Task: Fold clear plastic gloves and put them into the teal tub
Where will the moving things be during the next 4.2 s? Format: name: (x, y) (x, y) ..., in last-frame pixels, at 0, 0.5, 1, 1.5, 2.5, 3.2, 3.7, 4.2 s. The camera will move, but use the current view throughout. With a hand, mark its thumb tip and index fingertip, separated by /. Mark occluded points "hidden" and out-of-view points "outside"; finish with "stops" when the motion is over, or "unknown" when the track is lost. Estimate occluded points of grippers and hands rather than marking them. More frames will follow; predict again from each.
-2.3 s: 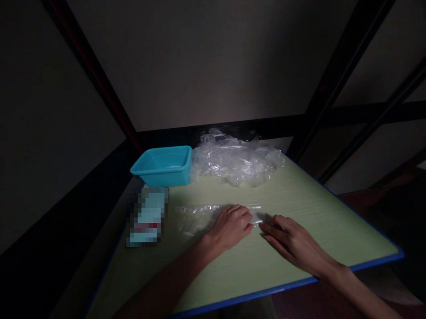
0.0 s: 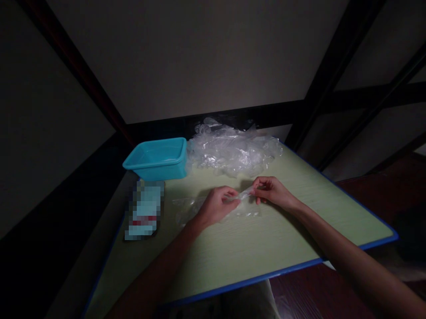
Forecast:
clear plastic glove: (216, 207) (224, 200) (220, 205) (216, 206) stops
left hand: (238, 202)/(238, 199) (217, 192)/(221, 196) (224, 203)/(228, 206) (238, 211)/(237, 217) (240, 210)/(240, 192) (238, 217)/(241, 196) (240, 213)/(240, 194) unknown
right hand: (246, 194)/(253, 193) (249, 184)/(252, 190) (265, 184)/(264, 186) (266, 226)/(258, 218) (265, 224)/(257, 217) (220, 222)/(225, 194) (231, 222)/(239, 196) (247, 220)/(248, 194)

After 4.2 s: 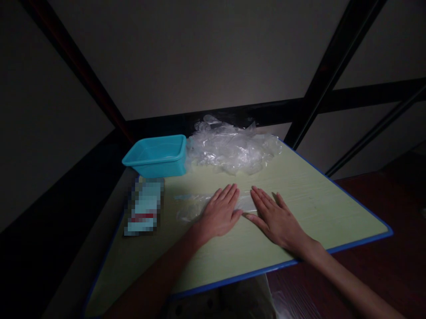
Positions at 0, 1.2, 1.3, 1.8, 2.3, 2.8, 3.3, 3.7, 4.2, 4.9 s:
clear plastic glove: (216, 206) (216, 205) (220, 203) (223, 203) (231, 199) (235, 199) (228, 202) (232, 201) (229, 203) (233, 207)
right hand: (247, 216)/(248, 191) (227, 213)/(234, 191) (227, 213)/(234, 191) (234, 213)/(236, 189) (203, 220)/(208, 192) (203, 220)/(210, 193) (240, 209)/(244, 184) (259, 204)/(263, 181) (254, 191)/(249, 181) (232, 201)/(224, 187)

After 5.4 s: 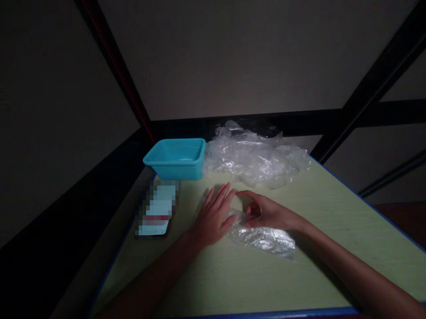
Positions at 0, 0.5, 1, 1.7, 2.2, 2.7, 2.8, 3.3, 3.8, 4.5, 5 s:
clear plastic glove: (250, 232) (253, 236) (249, 221) (243, 229) (242, 230) (242, 235) (242, 235) (239, 210) (231, 198) stops
left hand: (236, 215)/(236, 191) (220, 210)/(228, 202) (224, 210)/(221, 216) (229, 212)/(216, 197) (226, 209)/(215, 196) (219, 218)/(232, 209) (220, 218)/(233, 210) (226, 225)/(233, 203) (225, 211)/(220, 188) (231, 215)/(235, 198) (254, 246)/(246, 210)
right hand: (245, 229)/(232, 196) (253, 238)/(235, 201) (245, 211)/(246, 188) (246, 207)/(240, 193) (245, 218)/(237, 211) (246, 223)/(235, 223) (246, 224)/(235, 223) (239, 212)/(232, 208) (239, 211)/(237, 190) (247, 201)/(246, 185) (247, 204)/(243, 190)

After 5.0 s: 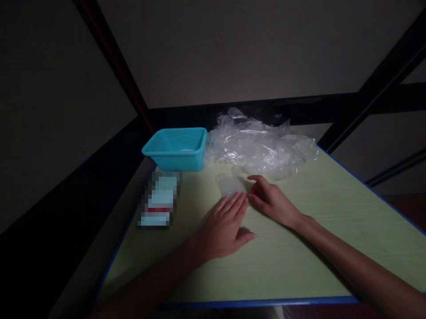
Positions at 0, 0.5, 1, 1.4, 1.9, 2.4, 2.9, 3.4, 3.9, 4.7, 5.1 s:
clear plastic glove: (233, 191) (232, 190) (232, 190) (232, 190) (233, 191) (234, 201) (234, 194) (233, 196) (233, 195) (233, 202) (234, 201)
right hand: (250, 195)/(246, 181) (251, 196)/(245, 181) (251, 196)/(244, 181) (253, 192)/(247, 180) (253, 194)/(245, 181) (257, 191)/(249, 180) (260, 191)/(250, 178) (259, 192)/(251, 179) (259, 190)/(251, 178) (256, 195)/(246, 197) (262, 196)/(244, 191)

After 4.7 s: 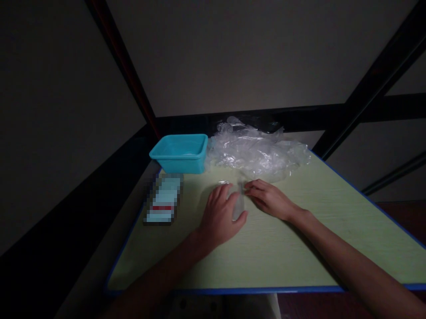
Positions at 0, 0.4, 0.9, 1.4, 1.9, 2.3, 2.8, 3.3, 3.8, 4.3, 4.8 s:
clear plastic glove: (232, 200) (232, 199) (234, 195) (241, 201) (238, 205) (239, 205) (240, 205) (236, 202) (236, 201) (234, 201) (231, 203)
left hand: (247, 213)/(241, 196) (247, 240)/(245, 230) (243, 215)/(237, 193) (246, 230)/(250, 201) (249, 231)/(239, 200) (249, 233)/(238, 200) (248, 235)/(239, 198) (217, 203)/(225, 199) (220, 209)/(231, 206) (221, 209)/(234, 204) (218, 197)/(232, 196)
right hand: (253, 195)/(243, 197) (258, 196)/(242, 191) (258, 192)/(247, 189) (260, 190)/(249, 188) (238, 207)/(230, 191) (239, 206)/(234, 189) (249, 197)/(243, 182) (253, 210)/(243, 202) (251, 204)/(242, 203) (240, 208)/(234, 207) (242, 207)/(232, 208)

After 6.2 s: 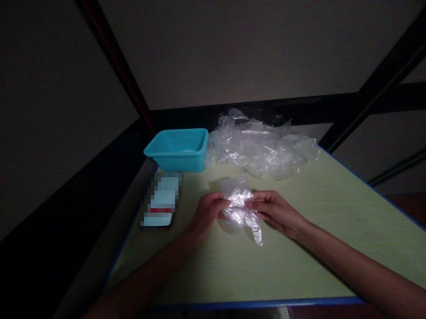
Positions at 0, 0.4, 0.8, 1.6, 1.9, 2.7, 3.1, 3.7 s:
left hand: (232, 202)/(229, 205) (232, 203)/(228, 204) (231, 202)/(227, 205) (231, 200)/(227, 203) (231, 202)/(227, 203) (233, 203)/(231, 204) (232, 203)/(234, 204) (229, 199)/(234, 195)
right hand: (243, 207)/(244, 203) (245, 207)/(244, 202) (247, 207)/(247, 200) (247, 207)/(245, 199) (246, 207)/(247, 200) (246, 204)/(249, 198) (248, 203)/(252, 204) (250, 196)/(250, 192)

